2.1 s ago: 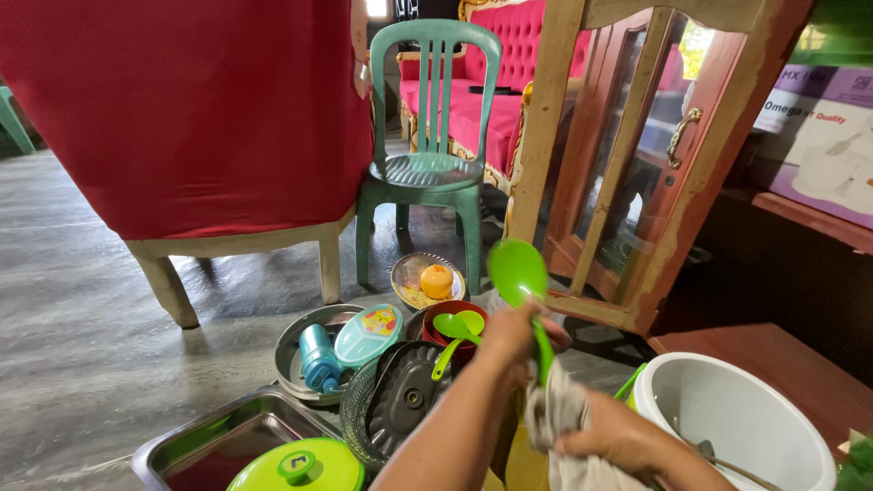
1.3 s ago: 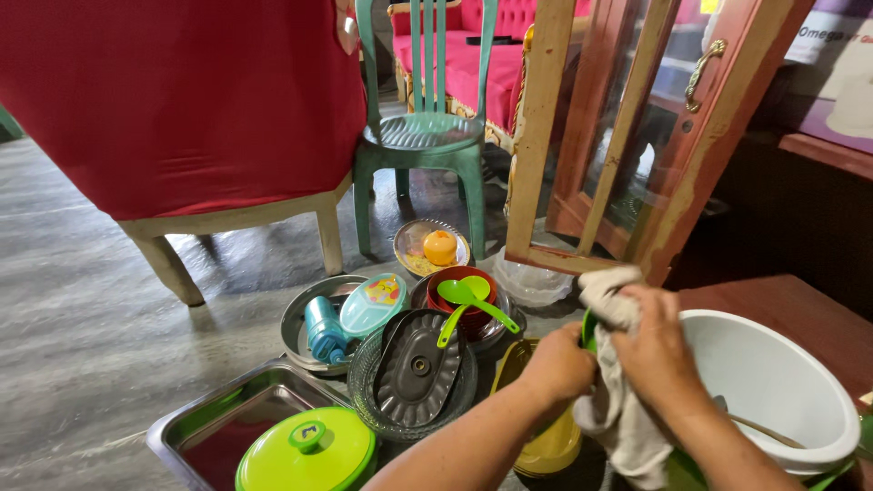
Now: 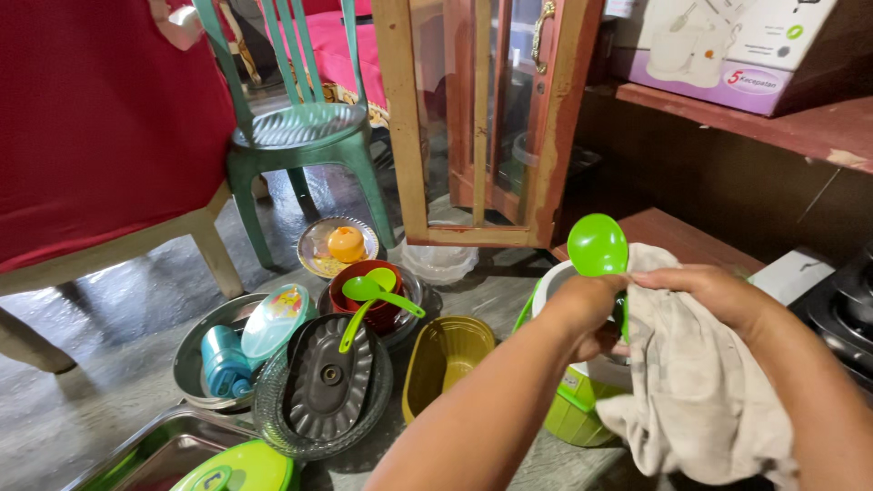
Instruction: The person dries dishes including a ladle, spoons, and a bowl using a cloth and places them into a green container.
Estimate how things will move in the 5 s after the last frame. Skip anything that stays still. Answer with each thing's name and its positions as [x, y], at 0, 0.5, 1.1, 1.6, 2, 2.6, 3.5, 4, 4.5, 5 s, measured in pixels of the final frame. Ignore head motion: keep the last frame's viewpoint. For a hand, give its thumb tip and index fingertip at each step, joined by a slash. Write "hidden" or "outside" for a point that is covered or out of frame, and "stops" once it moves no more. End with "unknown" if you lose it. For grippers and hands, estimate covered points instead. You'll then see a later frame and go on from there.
beige drying cloth: [696, 375] [724, 342] [619, 309] [525, 358] [497, 364] [478, 368] [437, 314] [454, 294] [447, 324] [479, 313]
green plastic serving spoon: [603, 266] [623, 337] [617, 344] [612, 349] [612, 349] hidden hidden hidden hidden hidden
green plastic serving spoon: [379, 293] [379, 293] [379, 293] [379, 293] [379, 293] [379, 299] [372, 287] [364, 296] [388, 273] [376, 296]
left hand: [626, 276]/[640, 291] [616, 310]/[618, 313] [575, 285]/[588, 304] [489, 308]/[495, 311] [456, 322]/[457, 327] [410, 300]/[426, 305] [415, 324]/[416, 306] [422, 324]/[424, 310] [427, 316]/[435, 320] [426, 317]/[435, 308]
right hand: [643, 276]/[622, 286] [720, 259]/[695, 273] [609, 251]/[616, 224] [510, 305]/[517, 270] [495, 310]/[497, 295] [480, 322]/[492, 317] [430, 299]/[432, 280] [452, 276]/[449, 261] [447, 298]/[445, 282] [473, 269]/[475, 250]

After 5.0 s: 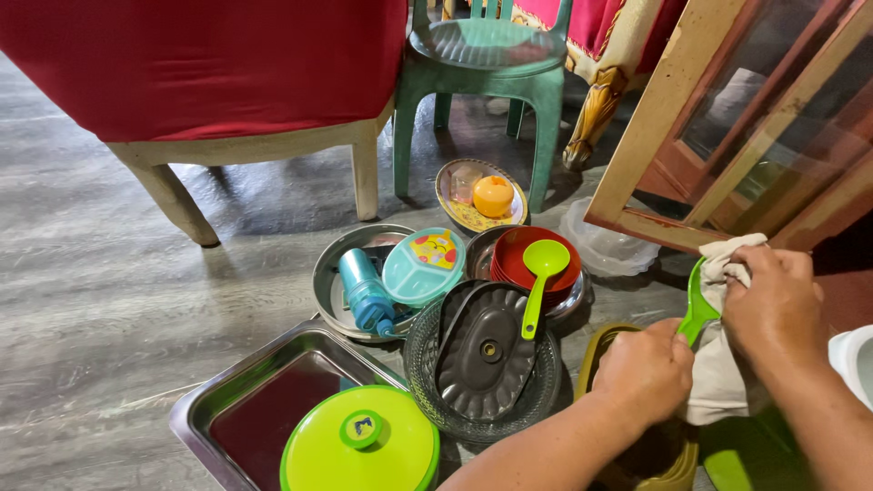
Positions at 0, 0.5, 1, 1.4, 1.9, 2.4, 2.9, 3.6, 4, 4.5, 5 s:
beige drying cloth: [719, 341] [664, 352] [692, 427] [649, 312] [628, 321] [635, 373] [629, 374] [636, 375] [632, 352] [625, 313] [709, 316]
green plastic serving spoon: [697, 311] [656, 255] [775, 288] [813, 369] outside [748, 429] [733, 447] outside outside outside [720, 292]
left hand: [683, 337]/[680, 323] [631, 300]/[630, 298] [678, 323]/[669, 317] [682, 395]/[690, 374] [749, 475]/[761, 464] outside outside outside outside [732, 473]/[871, 472] [627, 316]/[626, 291]
right hand: [730, 283]/[740, 257] [681, 282]/[683, 284] [689, 356]/[662, 333] [644, 321]/[651, 290] [651, 324]/[627, 306] [636, 337]/[617, 321] [642, 348]/[619, 327] [633, 346]/[617, 332] [647, 342]/[624, 321] [631, 355]/[629, 311] [741, 244]/[778, 209]

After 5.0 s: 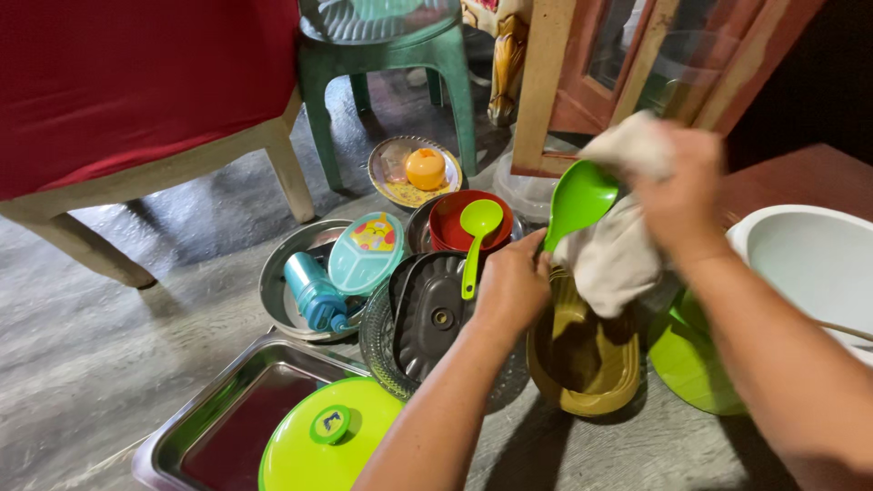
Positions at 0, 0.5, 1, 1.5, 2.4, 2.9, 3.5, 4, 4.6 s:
beige drying cloth: [621, 239] [581, 330] [676, 201] [670, 283] [786, 269] [805, 277] [735, 267] [679, 351] [688, 300]
green plastic serving spoon: [573, 211] [574, 210] [596, 223] [633, 306] [665, 263] [711, 243] [661, 264] [606, 217] [640, 270]
left hand: [549, 255]/[546, 232] [545, 264]/[544, 258] [578, 258]/[583, 233] [633, 258]/[627, 315] [656, 250]/[686, 235] [701, 266]/[716, 244] [662, 269]/[681, 239] [585, 229]/[618, 217] [632, 259]/[651, 246]
right hand: [635, 167]/[656, 128] [575, 260]/[561, 229] [709, 144]/[719, 107] [635, 213]/[651, 174] [797, 161]/[821, 118] [802, 175]/[818, 121] [726, 212]/[757, 154] [646, 307]/[640, 265] [688, 265]/[677, 225]

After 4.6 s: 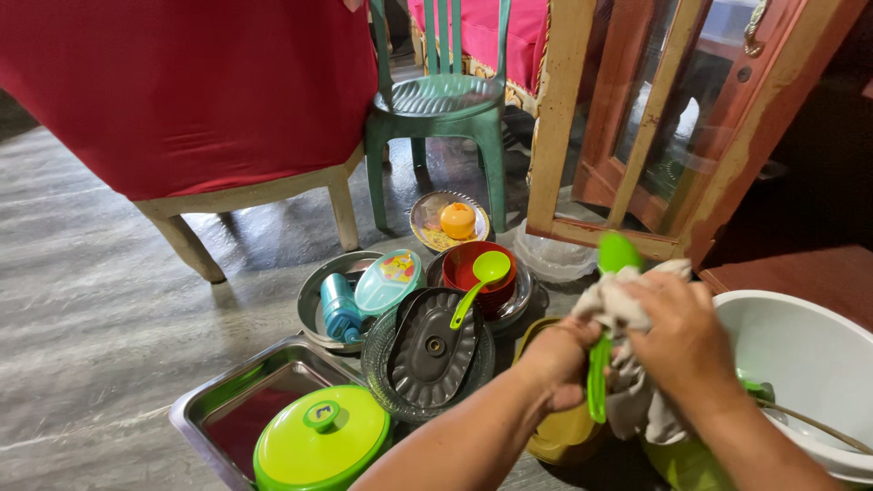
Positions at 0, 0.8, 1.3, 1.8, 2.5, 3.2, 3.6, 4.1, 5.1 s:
beige drying cloth: [630, 355] [639, 367] [689, 349] [632, 357] [636, 453] outside outside outside outside
green plastic serving spoon: [606, 327] [614, 372] [616, 306] [602, 324] [594, 312] [736, 363] [739, 368] hidden hidden
left hand: [598, 317]/[619, 308] [613, 349]/[631, 344] [587, 346]/[580, 306] [604, 353]/[597, 321] [594, 324]/[608, 329] [805, 341]/[794, 346] [770, 357]/[766, 356] [775, 382]/[759, 381] [817, 378]/[821, 373]
right hand: [634, 324]/[625, 288] [612, 303]/[624, 277] [738, 257]/[747, 249] [628, 302]/[631, 272] [594, 369]/[598, 345] outside/[869, 317] outside/[855, 328] outside/[864, 331] outside

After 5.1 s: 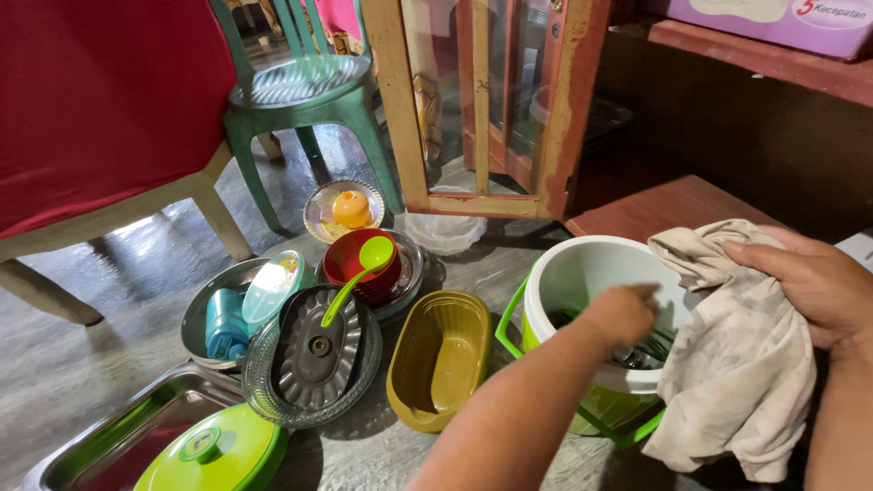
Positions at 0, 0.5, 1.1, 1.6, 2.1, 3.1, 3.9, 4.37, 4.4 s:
beige drying cloth: [737, 355] [697, 356] [699, 376] [703, 390] [701, 389] [482, 368] [452, 382] [454, 373] [453, 373]
lime green plastic ladle: [359, 276] [359, 276] [359, 276] [359, 276] [359, 276] [359, 276] [364, 267] [379, 267] [380, 268]
left hand: [655, 310]/[661, 305] [628, 324]/[630, 321] [636, 359]/[649, 348] [612, 339]/[614, 336] [619, 335]/[624, 338] [433, 295]/[433, 291] [367, 291]/[360, 285] [376, 293]/[372, 286] [376, 294]/[373, 286]
right hand: [736, 246]/[712, 244] [683, 241]/[663, 233] [666, 268]/[650, 267] [666, 288]/[652, 289] [664, 285]/[651, 286] [460, 302]/[464, 284] [427, 319]/[429, 309] [431, 309]/[434, 295] [432, 308]/[435, 294]

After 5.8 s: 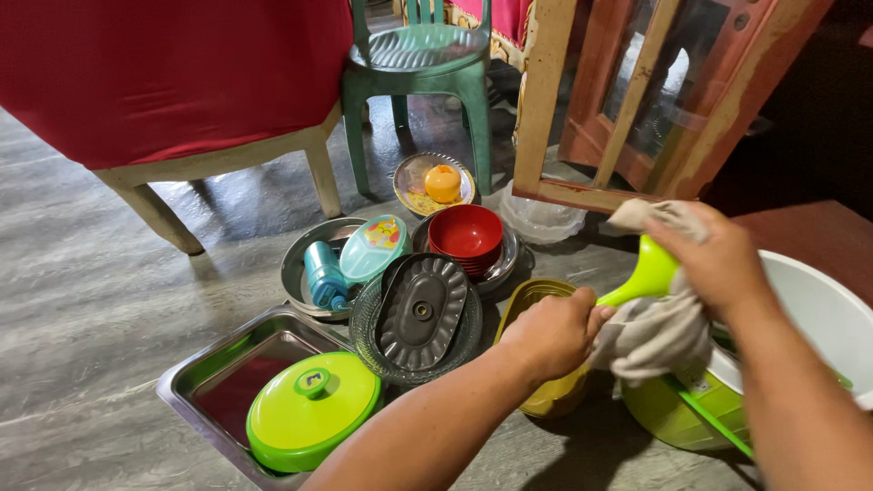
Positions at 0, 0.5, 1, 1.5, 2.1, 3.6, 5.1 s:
beige drying cloth: [659, 316] [629, 261] [671, 335] [681, 273] [640, 303] [633, 355] [635, 359]
lime green plastic ladle: [632, 284] [611, 288] [641, 266] [595, 286] [593, 309] [559, 350] [576, 359]
left hand: [609, 308]/[585, 313] [619, 296]/[596, 304] [628, 296]/[596, 309] [595, 256]/[628, 274] [615, 295]/[621, 292] [584, 284]/[576, 272] [582, 288]/[571, 291]
right hand: [647, 226]/[666, 202] [610, 256]/[618, 228] [706, 208]/[676, 212] [719, 210]/[733, 184] [637, 273]/[618, 240] [609, 281]/[612, 257] [604, 284]/[607, 262]

